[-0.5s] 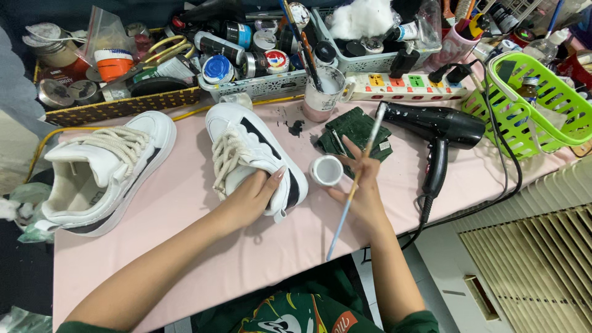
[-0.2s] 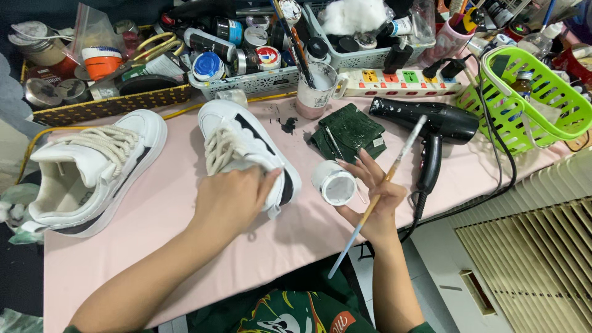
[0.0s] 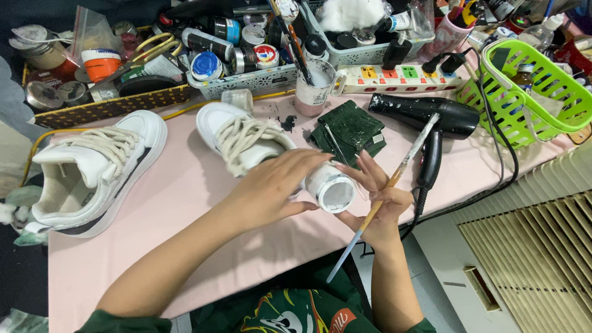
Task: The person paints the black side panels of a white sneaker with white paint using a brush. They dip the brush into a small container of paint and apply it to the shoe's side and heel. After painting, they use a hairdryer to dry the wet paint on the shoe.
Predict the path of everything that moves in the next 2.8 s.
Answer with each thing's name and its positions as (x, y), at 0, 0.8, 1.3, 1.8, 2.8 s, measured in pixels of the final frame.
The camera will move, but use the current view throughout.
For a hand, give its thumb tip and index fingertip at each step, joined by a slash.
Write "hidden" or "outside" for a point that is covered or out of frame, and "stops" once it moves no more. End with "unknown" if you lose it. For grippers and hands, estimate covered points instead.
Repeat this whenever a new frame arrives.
small white paint jar: (330, 188) (320, 176) (331, 177) (356, 147) (349, 146)
paintbrush with blue and tan handle: (383, 197) (438, 227) (373, 222) (382, 187) (378, 180)
small clear jar: (238, 100) (238, 100) (238, 100) (238, 100) (286, 97)
left hand: (313, 210)/(327, 156) (304, 191)/(322, 152) (327, 208)/(321, 161) (276, 130)/(286, 95) (282, 106)/(289, 80)
right hand: (332, 209)/(377, 193) (435, 213)/(435, 201) (335, 207)/(371, 187) (346, 166)/(380, 158) (340, 162)/(375, 154)

